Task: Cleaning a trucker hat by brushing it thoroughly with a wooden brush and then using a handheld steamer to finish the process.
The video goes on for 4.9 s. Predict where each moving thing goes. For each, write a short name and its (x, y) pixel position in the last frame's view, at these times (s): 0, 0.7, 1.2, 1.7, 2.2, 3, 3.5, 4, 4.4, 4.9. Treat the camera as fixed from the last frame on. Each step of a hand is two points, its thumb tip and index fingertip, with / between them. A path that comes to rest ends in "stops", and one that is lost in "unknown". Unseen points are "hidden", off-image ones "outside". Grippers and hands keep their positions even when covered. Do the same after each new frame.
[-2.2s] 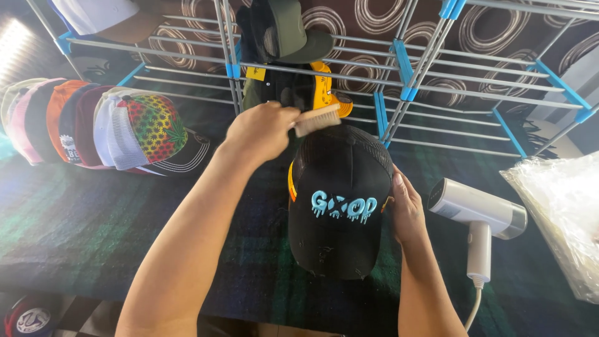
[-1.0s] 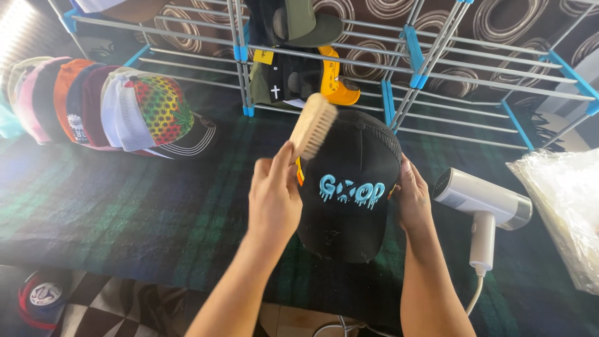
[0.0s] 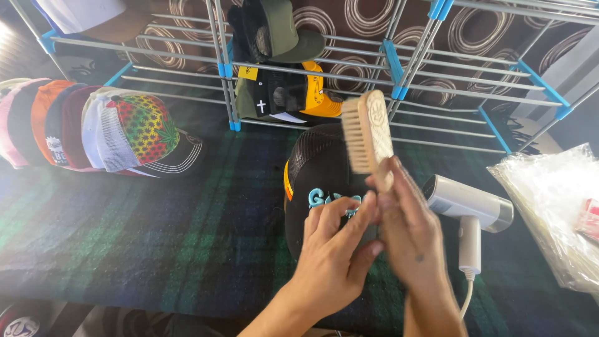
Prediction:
wooden brush: (368, 133) (349, 121) (339, 114) (373, 105) (404, 137) (390, 154) (364, 133) (374, 116) stops
left hand: (376, 241)/(371, 198) (318, 269)/(303, 239) stops
right hand: (387, 197)/(390, 163) (360, 139)/(366, 155) (375, 120)/(368, 120) (411, 133)/(403, 116) (434, 171)/(430, 156) (404, 198)/(406, 176) (401, 162)/(397, 143) (412, 134)/(403, 127) (396, 161)/(382, 161) (411, 154)/(407, 133)

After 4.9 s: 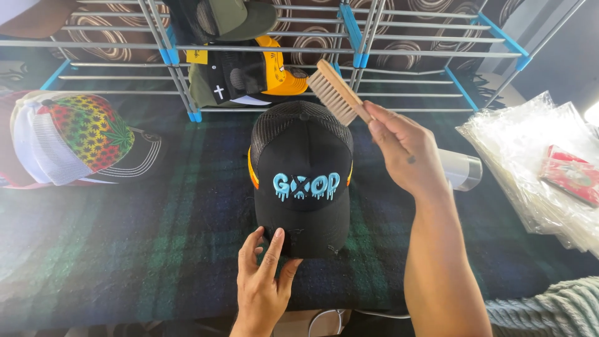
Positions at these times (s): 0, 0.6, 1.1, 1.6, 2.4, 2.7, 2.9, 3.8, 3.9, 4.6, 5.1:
wooden brush: (335, 93) (358, 169) (363, 176) (335, 94) (279, 146) (311, 114) (263, 183) (260, 195) (307, 124) (359, 159) (350, 138)
left hand: (296, 261)/(280, 232) (295, 260)/(280, 232) (296, 260)/(280, 233) (295, 257)/(281, 231) (273, 250)/(261, 223) stops
right hand: (374, 127)/(369, 105) (368, 180)/(365, 177) (370, 211)/(376, 193) (364, 122)/(357, 111) (333, 174)/(316, 153) (359, 148)/(345, 124) (328, 206)/(300, 190) (329, 207)/(305, 195) (354, 155)/(355, 148) (398, 201)/(388, 179) (378, 188)/(375, 162)

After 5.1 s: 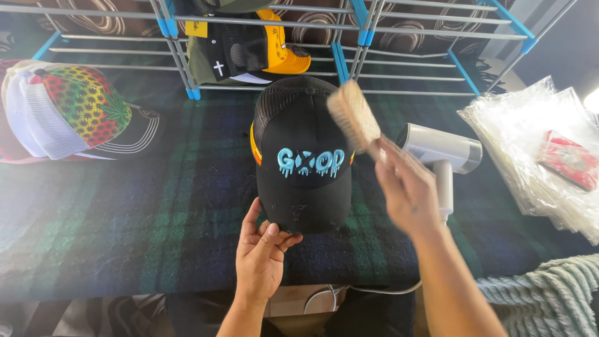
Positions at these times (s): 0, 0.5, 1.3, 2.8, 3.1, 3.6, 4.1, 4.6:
wooden brush: (354, 115) (291, 209) (262, 212) (357, 224) (339, 243) (349, 195) (308, 239) (274, 156)
left hand: (272, 228)/(260, 201) (272, 228)/(259, 201) (211, 233)/(258, 224) (269, 221)/(271, 218) stops
right hand: (380, 166)/(378, 141) (331, 231)/(321, 211) (302, 224)/(285, 207) (393, 256)/(391, 238) (383, 259)/(374, 238) (385, 229)/(379, 207) (352, 260)/(342, 239) (325, 180)/(312, 158)

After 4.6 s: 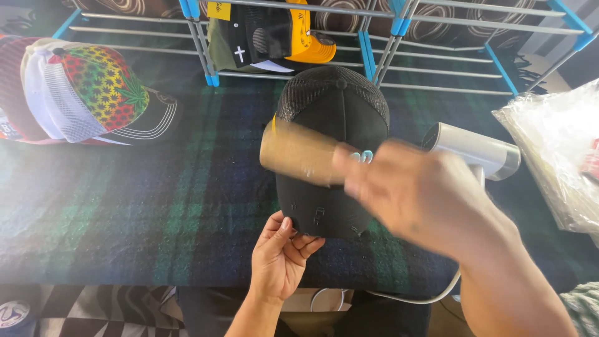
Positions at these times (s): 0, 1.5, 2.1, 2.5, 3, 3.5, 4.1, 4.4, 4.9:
wooden brush: (299, 154) (318, 197) (338, 187) (339, 189) (420, 158) (434, 145) (292, 187) (413, 188) (392, 180)
left hand: (287, 221)/(287, 218) (239, 221)/(283, 215) (257, 215)/(291, 209) (285, 220)/(287, 214) stops
right hand: (355, 185)/(340, 158) (365, 216)/(352, 199) (395, 217)/(382, 199) (398, 216)/(381, 193) (424, 203)/(429, 179) (432, 198)/(442, 172) (347, 198)/(323, 186) (451, 222)/(440, 208) (405, 222)/(408, 198)

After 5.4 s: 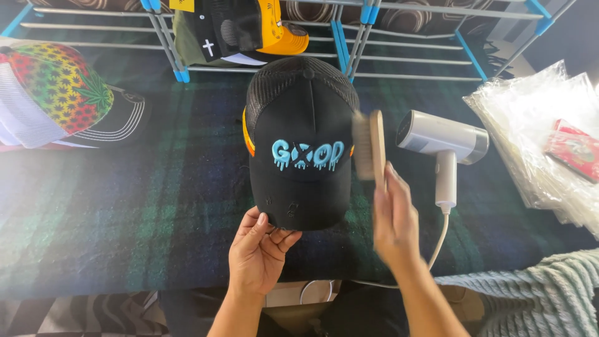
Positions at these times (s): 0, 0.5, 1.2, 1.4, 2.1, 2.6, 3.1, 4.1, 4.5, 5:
wooden brush: (369, 146) (316, 246) (260, 240) (376, 137) (366, 124) (345, 89) (377, 69) (331, 49) (339, 53) (309, 54)
left hand: (263, 217)/(265, 211) (264, 217)/(264, 211) (245, 215)/(272, 205) (268, 218)/(266, 212) stops
right hand: (380, 196)/(385, 170) (359, 280)/(350, 253) (318, 264)/(296, 238) (397, 201)/(405, 163) (378, 181)/(387, 149) (377, 138)/(379, 115) (403, 118)/(402, 102) (372, 78)/(366, 65) (388, 79)/(380, 63) (364, 58)/(348, 47)

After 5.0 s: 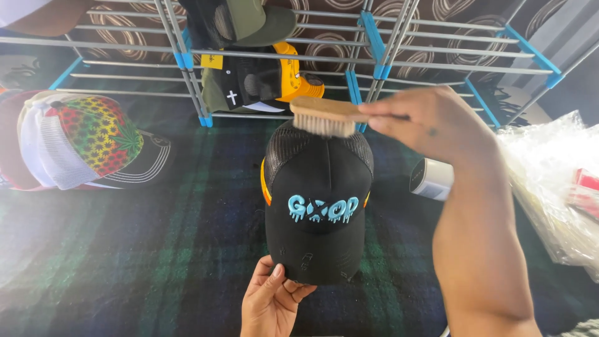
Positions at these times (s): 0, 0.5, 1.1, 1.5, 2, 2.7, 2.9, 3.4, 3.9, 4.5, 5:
wooden brush: (324, 116) (346, 106) (332, 108) (339, 104) (340, 111) (384, 102) (371, 147) (376, 203) (343, 187) (265, 151) (317, 122)
left hand: (280, 267)/(277, 261) (278, 266)/(277, 260) (278, 267)/(276, 259) (278, 266)/(274, 259) (278, 264)/(278, 257) (276, 265)/(276, 256) (274, 266)/(276, 259) (276, 266)/(276, 262) (276, 266)/(276, 263) (309, 232)/(295, 191) (298, 130)/(295, 115)
right hand: (375, 122)/(360, 111) (381, 121)/(375, 114) (367, 119)/(359, 114) (369, 119)/(363, 117) (376, 123)/(365, 120) (419, 135)/(413, 118) (401, 191)/(395, 169) (381, 245)/(388, 222) (387, 197)/(360, 184) (303, 251)/(300, 218) (389, 166)/(387, 157)

